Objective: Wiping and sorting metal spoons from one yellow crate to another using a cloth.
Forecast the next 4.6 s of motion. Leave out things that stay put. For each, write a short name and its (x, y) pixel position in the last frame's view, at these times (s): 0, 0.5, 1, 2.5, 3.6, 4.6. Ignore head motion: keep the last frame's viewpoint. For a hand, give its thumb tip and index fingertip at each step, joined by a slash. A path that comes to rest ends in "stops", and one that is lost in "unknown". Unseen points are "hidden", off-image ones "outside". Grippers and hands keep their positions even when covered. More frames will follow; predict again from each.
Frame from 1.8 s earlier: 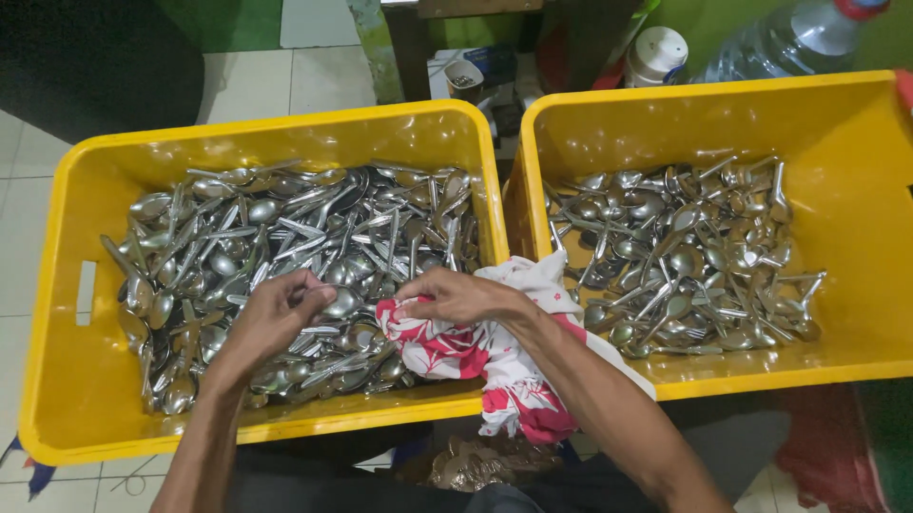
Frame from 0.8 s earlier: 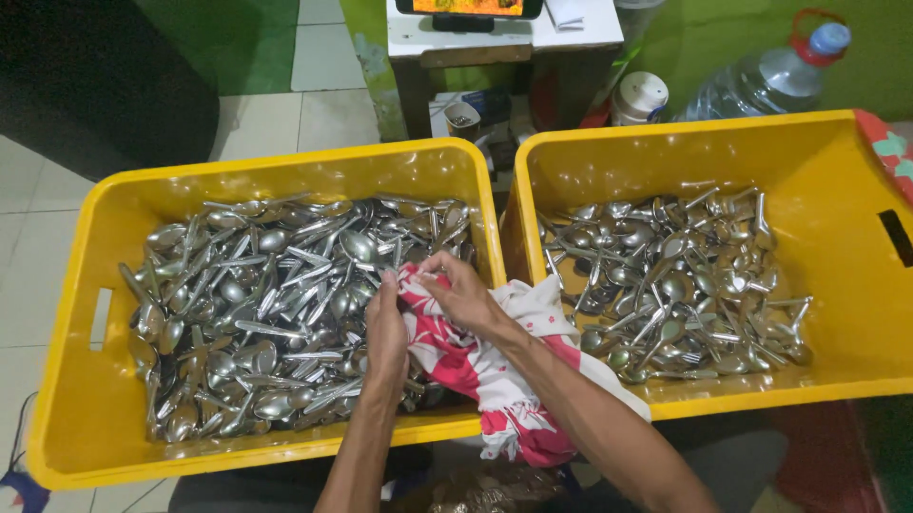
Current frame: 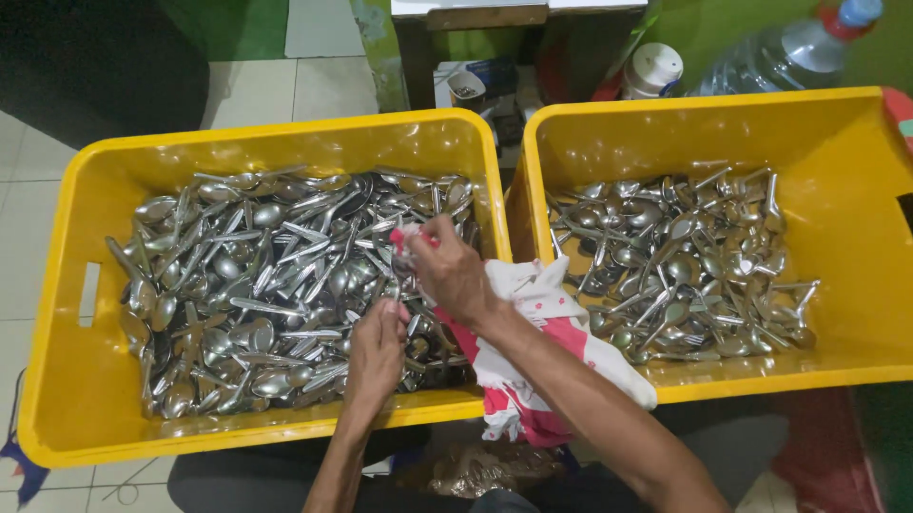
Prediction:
red and white floral cloth: (531, 349) (529, 348) (529, 349) (503, 324) (511, 346) (497, 346)
metal spoon: (398, 278) (397, 287) (385, 287) (380, 271) (457, 200) (445, 328)
left hand: (388, 306)/(410, 324) (383, 309)/(408, 325) (379, 317)/(401, 320) (387, 306)/(408, 309) (429, 290)/(442, 331) (434, 283)/(439, 312)
right hand: (409, 250)/(405, 245) (406, 256)/(404, 258) (414, 268)/(397, 246) (454, 229)/(449, 240) (475, 162)/(475, 167) (451, 262)/(465, 275)

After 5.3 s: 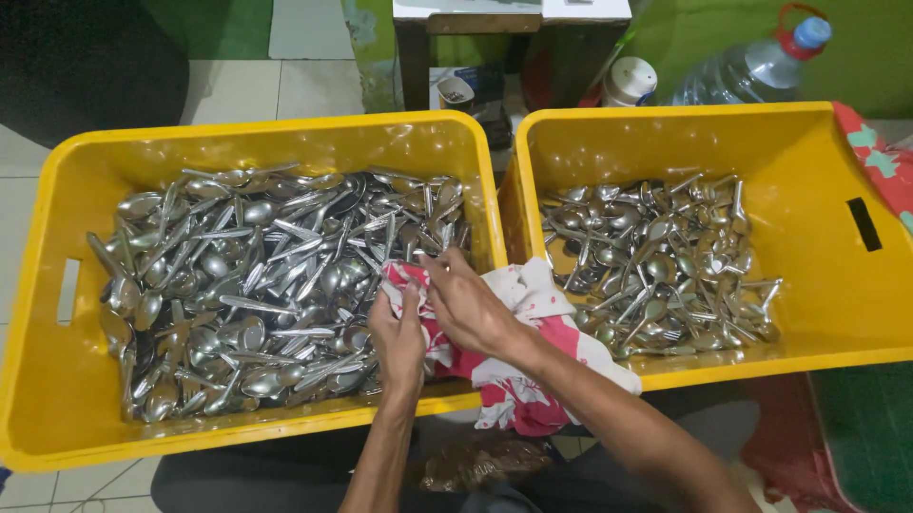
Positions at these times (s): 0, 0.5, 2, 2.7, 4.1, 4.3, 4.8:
red and white floral cloth: (506, 349) (525, 359) (599, 315) (498, 298) (525, 323) (518, 322) (491, 317)
metal spoon: hidden hidden hidden hidden (380, 260) (384, 261) (353, 274)
left hand: (417, 289)/(421, 284) (414, 291)/(422, 274) (599, 378)/(524, 270) (401, 319)/(396, 302) (357, 286)/(366, 298) (358, 292)/(372, 305) (323, 317)/(334, 330)
right hand: (436, 285)/(423, 259) (458, 304)/(464, 325) (621, 309)/(624, 265) (471, 174)/(451, 171) (400, 249)/(391, 229) (388, 255)/(377, 232) (425, 232)/(415, 245)

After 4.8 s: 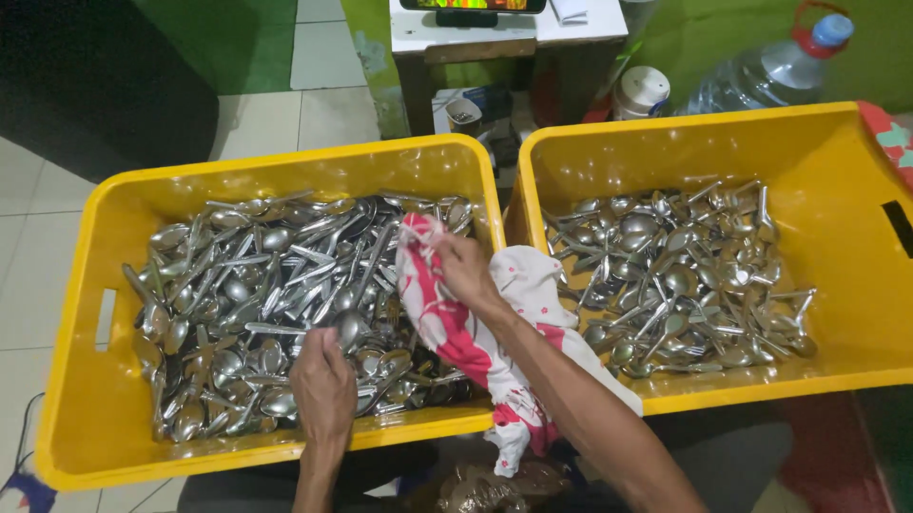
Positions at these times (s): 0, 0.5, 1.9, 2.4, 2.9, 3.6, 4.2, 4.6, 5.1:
red and white floral cloth: (499, 335) (491, 348) (497, 355) (519, 342) (505, 347) (505, 352) (514, 350) (514, 350) (524, 343)
metal spoon: (362, 296) (369, 336) (319, 279) (387, 300) (374, 301) (394, 314) (423, 302) (411, 328) (400, 307)
left hand: (334, 339)/(346, 351) (323, 345)/(328, 359) (329, 292)/(353, 283) (373, 312)/(400, 318) (368, 331)/(385, 330) (393, 351)/(395, 345) (428, 328)/(434, 320) (377, 283)/(393, 264) (355, 270)/(391, 260)
right hand: (432, 253)/(422, 267) (411, 286)/(440, 300) (387, 329)/(389, 338) (393, 274)/(395, 276) (415, 256)/(408, 241) (407, 261)/(406, 272) (405, 260)/(406, 269) (399, 295)/(409, 319) (383, 313)/(374, 303)

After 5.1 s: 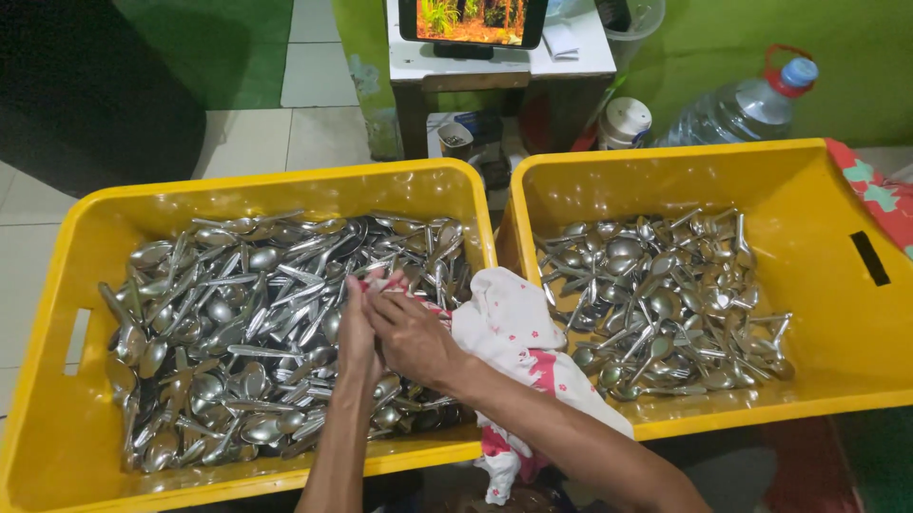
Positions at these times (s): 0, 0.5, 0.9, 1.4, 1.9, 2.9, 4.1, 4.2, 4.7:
metal spoon: (390, 320) (379, 299) (354, 307) (373, 286) (385, 316) hidden hidden hidden hidden
metal spoon: hidden hidden hidden hidden hidden hidden (308, 284) (323, 267) (382, 279)
left hand: (346, 282)/(382, 272) (345, 276)/(373, 286) (325, 282)/(348, 275) (362, 306)/(384, 307) (386, 320)/(400, 318) (341, 273)/(336, 262) (321, 332)/(304, 317) (329, 315)/(321, 306) (367, 322)/(380, 331)
right hand: (374, 326)/(364, 315) (394, 326)/(392, 338) (386, 337)/(390, 344) (410, 286)/(401, 275) (403, 277)/(398, 275) (422, 313)/(418, 297) (423, 289)/(422, 287) (424, 286)/(423, 284) (435, 252)/(430, 244)

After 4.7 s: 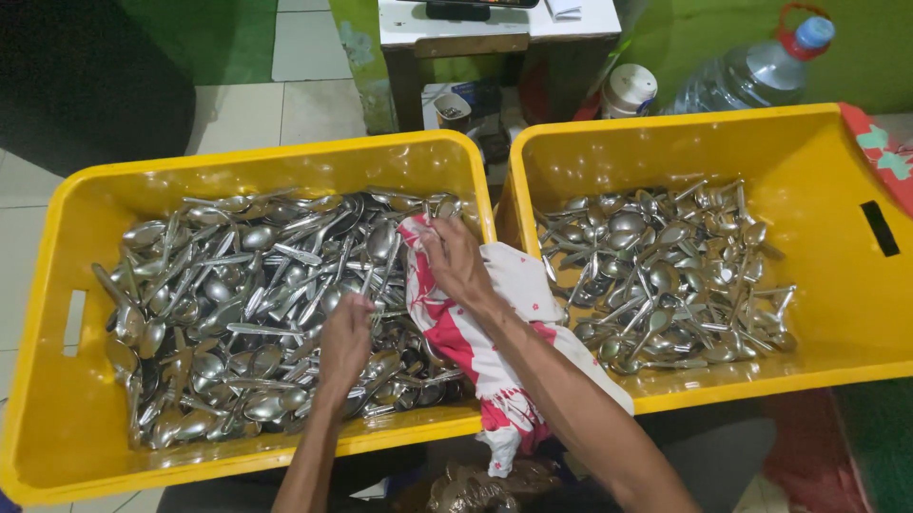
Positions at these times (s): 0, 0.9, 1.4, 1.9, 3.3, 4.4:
red and white floral cloth: (496, 339) (508, 347) (482, 334) (477, 336) (501, 345) (484, 360)
metal spoon: (374, 264) (388, 285) (409, 264) (392, 262) (368, 262) (439, 248)
left hand: (360, 307)/(374, 317) (379, 306)/(396, 320) (388, 307)/(401, 331) (379, 306)/(398, 324) (384, 276)/(398, 289) (385, 330)/(405, 339)
right hand: (428, 235)/(423, 226) (408, 245)/(411, 245) (440, 235)/(434, 230) (415, 245)/(415, 225) (396, 278)/(386, 275) (445, 231)/(435, 209)

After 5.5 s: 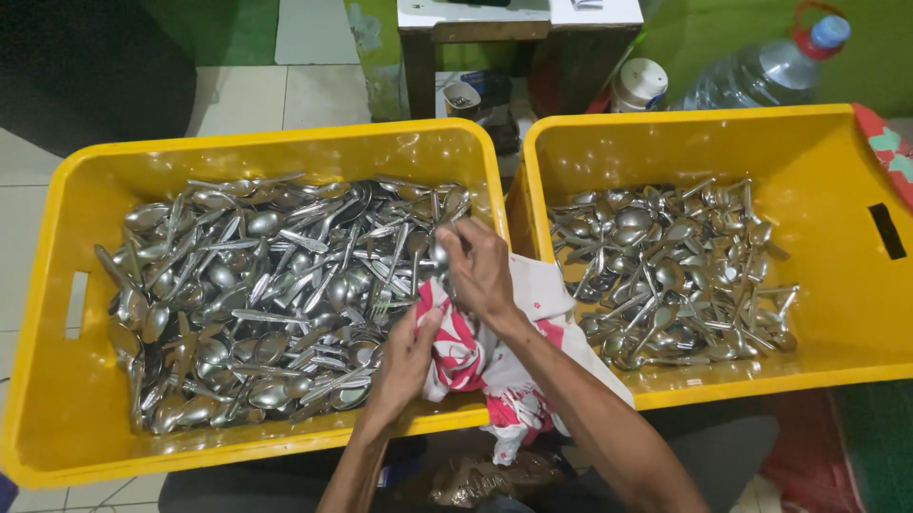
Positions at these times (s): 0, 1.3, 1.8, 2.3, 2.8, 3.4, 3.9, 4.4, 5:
red and white floral cloth: (502, 349) (521, 339) (522, 352) (506, 369) (529, 335) (670, 327) (498, 307) (499, 332) (504, 338)
metal spoon: (441, 264) (434, 290) (561, 252) hidden hidden hidden hidden hidden hidden
left hand: (441, 321)/(457, 321) (419, 321)/(434, 316) (463, 344)/(478, 331) (450, 310)/(473, 304) (426, 298)/(432, 260) (610, 416)/(568, 316) (471, 340)/(464, 337) (363, 291)/(361, 292) (354, 303)/(346, 310)
right hand: (444, 234)/(440, 241) (453, 315)/(442, 309) (555, 201)/(549, 178) (513, 335)/(492, 310) (593, 267)/(564, 263) (686, 305)/(705, 247) (458, 202)/(450, 199) (458, 214)/(448, 221) (444, 224)/(447, 221)

